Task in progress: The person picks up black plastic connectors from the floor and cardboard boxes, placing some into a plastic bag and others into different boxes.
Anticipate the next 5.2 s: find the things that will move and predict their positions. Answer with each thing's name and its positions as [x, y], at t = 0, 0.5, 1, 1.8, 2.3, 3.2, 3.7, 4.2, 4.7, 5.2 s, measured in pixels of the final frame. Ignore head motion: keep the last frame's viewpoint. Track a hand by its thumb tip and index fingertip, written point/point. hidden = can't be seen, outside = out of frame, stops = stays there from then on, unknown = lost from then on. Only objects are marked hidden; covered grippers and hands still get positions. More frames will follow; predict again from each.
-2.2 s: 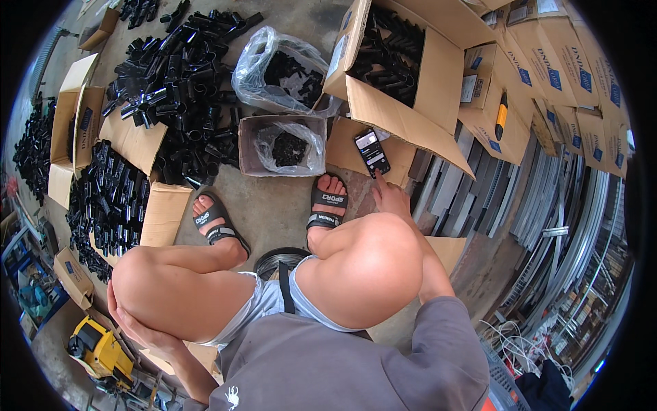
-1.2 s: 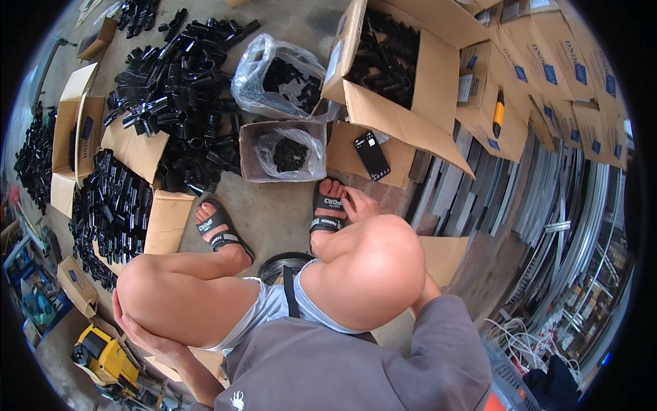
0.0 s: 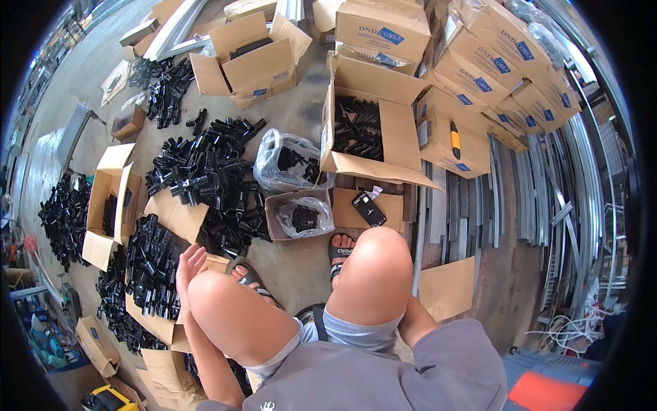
open cardboard box of curved rows of black parts: [368, 128] [368, 128] [368, 128] [368, 128] [368, 128] [368, 128] [371, 127] [369, 129] [381, 130] [380, 128]
left hand: [185, 255]/[198, 246] [234, 270]/[246, 272] [195, 260]/[210, 266] [272, 208]/[293, 147] [314, 210]/[318, 179] [322, 207]/[326, 168] [251, 203]/[241, 184] [260, 204]/[254, 185] [260, 202]/[254, 183] [253, 201]/[246, 183]
right hand: [344, 269]/[348, 257] [354, 266]/[361, 256] [356, 264]/[362, 253] [263, 199]/[261, 184] [276, 207]/[277, 196] [282, 205]/[288, 199] [398, 148]/[410, 144] [388, 160]/[400, 135] [444, 146]/[446, 131] [399, 144]/[406, 140]

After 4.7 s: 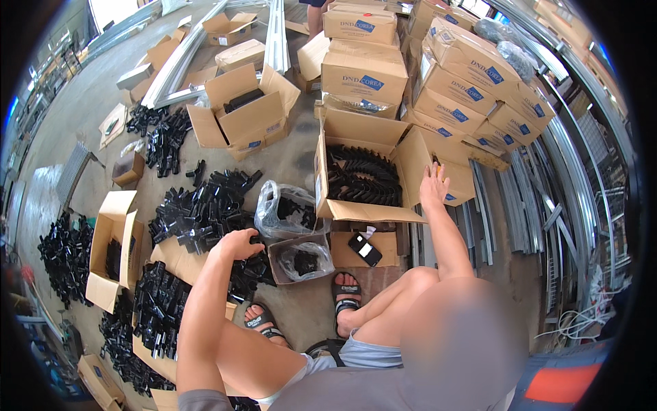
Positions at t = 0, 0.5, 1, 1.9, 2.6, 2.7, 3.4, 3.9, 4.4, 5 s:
left hand: [262, 249]/[254, 231] [256, 249]/[247, 232] [334, 332]/[342, 293] [326, 340]/[331, 308] [324, 340]/[331, 309] [324, 341]/[331, 309] [324, 341]/[327, 308] [327, 340]/[333, 305] stops
right hand: [428, 179]/[428, 165] [385, 184]/[391, 179] [355, 193]/[360, 185] [354, 195]/[363, 192] [356, 197]/[364, 196] [356, 197]/[364, 196] [355, 197]/[364, 196] [357, 198]/[367, 196] stops

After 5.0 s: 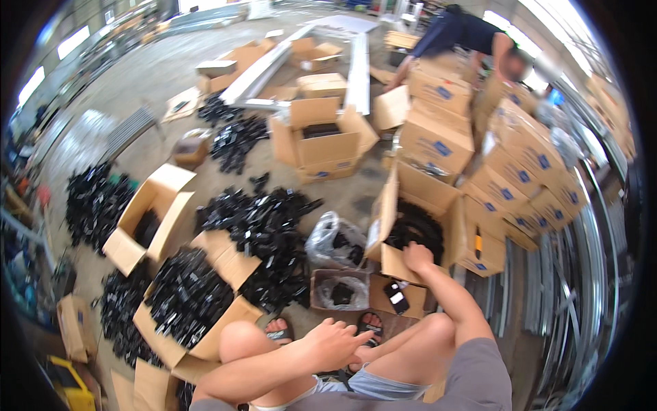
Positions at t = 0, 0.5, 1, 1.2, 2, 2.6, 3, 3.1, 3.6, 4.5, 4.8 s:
stack of nested black connector plates: hidden hidden hidden hidden [340, 144] [336, 145] [331, 149] [330, 148] [324, 151] [324, 149] [332, 139]
left hand: [357, 361]/[369, 331] [356, 360]/[364, 329] [314, 222]/[315, 204] [316, 160]/[313, 142] [333, 176]/[332, 171] [346, 153]/[341, 145] [338, 149]/[326, 140] [338, 149]/[319, 138] [332, 156]/[313, 137] [329, 160]/[314, 141] [328, 151]/[335, 129]
right hand: [404, 247]/[411, 248] [401, 242]/[408, 242] [403, 256]/[411, 245] [405, 261]/[413, 254] [404, 265]/[410, 264] [402, 271]/[409, 270] [402, 275]/[410, 273] [402, 277]/[410, 274] [403, 276]/[410, 276] [403, 267]/[410, 267] [403, 266]/[409, 267]

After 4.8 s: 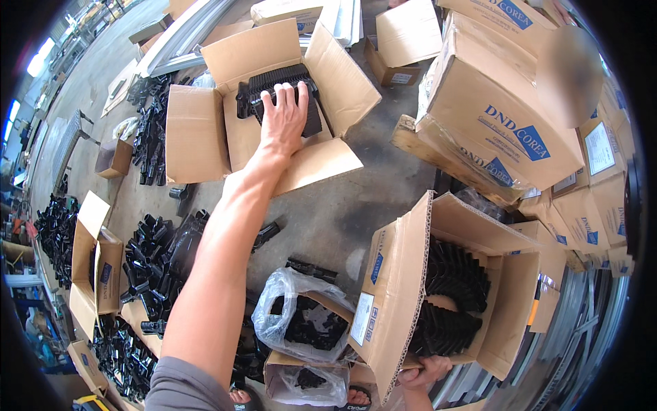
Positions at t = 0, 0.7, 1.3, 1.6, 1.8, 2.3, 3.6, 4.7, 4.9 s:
stack of nested black connector plates: [287, 110] [194, 289] outside [298, 397] [299, 394] [301, 392] [303, 399] stops
left hand: [291, 128]/[298, 84] [142, 289]/[192, 238] [286, 403]/[287, 399] [302, 397]/[269, 402] [292, 398]/[273, 399] [299, 400]/[287, 397] unknown
right hand: [411, 369]/[422, 362] [417, 354]/[425, 347] [441, 399]/[456, 376] outside outside outside unknown

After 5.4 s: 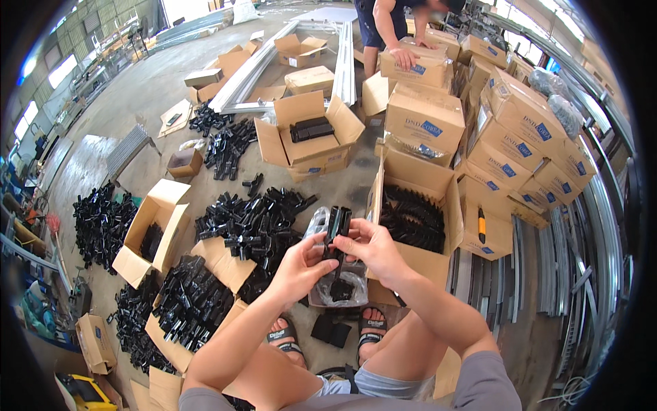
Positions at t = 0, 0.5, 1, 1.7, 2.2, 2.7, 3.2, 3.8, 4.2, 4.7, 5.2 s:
black pipe connector: [336, 236] [345, 239] [340, 247] [351, 265] [350, 261] [325, 256] [270, 251] [280, 256] [280, 254] [284, 258] [300, 250]
left hand: [336, 263]/[330, 236] [343, 271]/[338, 237] [333, 279]/[333, 246] [355, 297]/[358, 282] [349, 296]/[351, 280] [325, 285]/[325, 272] [265, 276]/[258, 266] [273, 278]/[266, 269] [273, 276]/[266, 265] [278, 277]/[271, 267] [282, 276]/[273, 268]
right hand: [337, 239]/[337, 229] [346, 237]/[345, 226] [342, 238]/[343, 225] [345, 251]/[349, 233] [350, 259]/[351, 229] [353, 240]/[350, 220] [344, 243]/[345, 241] [338, 242]/[340, 236] [343, 232]/[343, 231] [345, 234]/[346, 233] [322, 224]/[320, 217]

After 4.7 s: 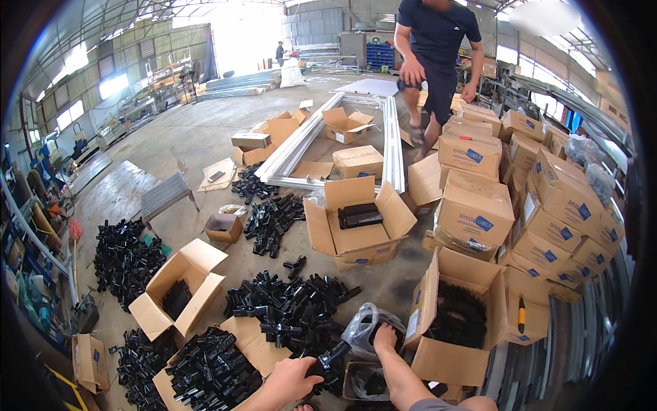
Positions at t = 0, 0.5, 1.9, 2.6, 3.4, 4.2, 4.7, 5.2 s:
black pipe connector: [331, 360] [351, 355] [368, 367] [375, 364] [393, 363] stops
left hand: [323, 378]/[314, 366] [327, 378]/[319, 370] [348, 384]/[344, 374] [361, 387]/[372, 351] [378, 389]/[382, 351] [381, 387]/[385, 351] [380, 388]/[385, 353] [385, 389]/[389, 350]
right hand: [384, 327]/[386, 326] [376, 332]/[375, 324] [376, 374]/[377, 371] [397, 351]/[397, 333] [415, 347]/[406, 333] [419, 340]/[405, 326] [415, 343]/[403, 327] [410, 343]/[404, 333]

